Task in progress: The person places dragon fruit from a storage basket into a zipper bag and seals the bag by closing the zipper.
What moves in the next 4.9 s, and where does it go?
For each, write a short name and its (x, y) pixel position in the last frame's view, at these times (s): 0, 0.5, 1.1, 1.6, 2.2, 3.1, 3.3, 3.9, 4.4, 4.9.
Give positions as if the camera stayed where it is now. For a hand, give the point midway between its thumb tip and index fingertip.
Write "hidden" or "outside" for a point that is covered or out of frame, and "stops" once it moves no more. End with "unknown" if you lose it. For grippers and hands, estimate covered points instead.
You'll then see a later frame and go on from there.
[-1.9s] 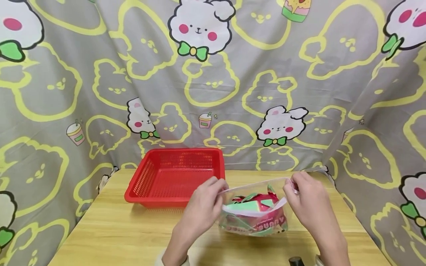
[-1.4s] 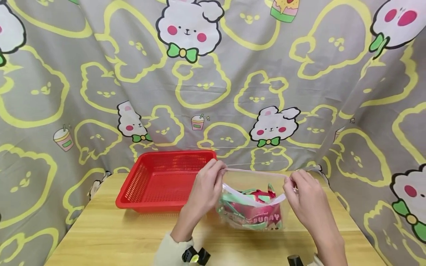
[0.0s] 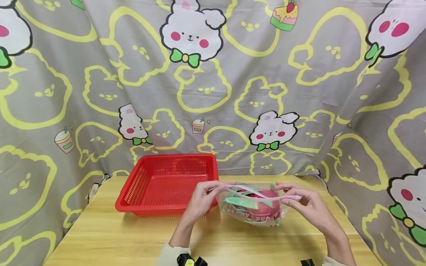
clear zipper bag with dragon fruit: (253, 205) (249, 210) (245, 200) (247, 196) (245, 186) stops
left hand: (230, 189) (226, 203) (235, 213) (234, 215) (232, 201) (227, 215) (227, 215) (221, 213) (243, 223) (271, 232)
right hand: (284, 202) (279, 209) (272, 212) (267, 209) (264, 198) (277, 201) (278, 202) (283, 197) (285, 200) (285, 201)

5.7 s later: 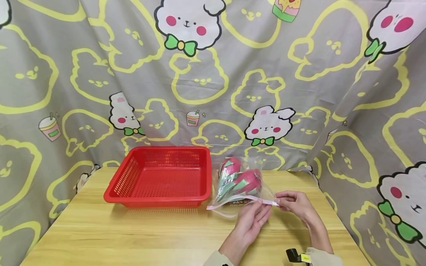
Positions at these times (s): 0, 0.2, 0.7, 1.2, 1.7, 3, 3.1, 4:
left hand: (263, 201) (262, 201) (260, 201) (269, 203) (272, 205) (267, 203) (267, 204) (258, 201)

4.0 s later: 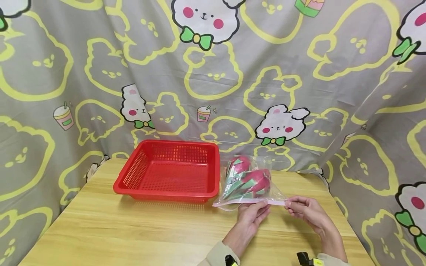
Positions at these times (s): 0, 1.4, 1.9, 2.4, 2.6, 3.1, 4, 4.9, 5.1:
left hand: (267, 202) (256, 202) (249, 203) (247, 203) (246, 203) (245, 203) (241, 204) (236, 205) (234, 204)

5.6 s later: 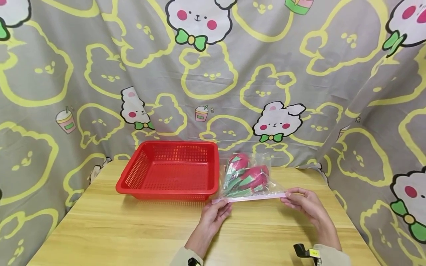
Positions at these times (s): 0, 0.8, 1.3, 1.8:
left hand: (226, 201) (217, 203) stops

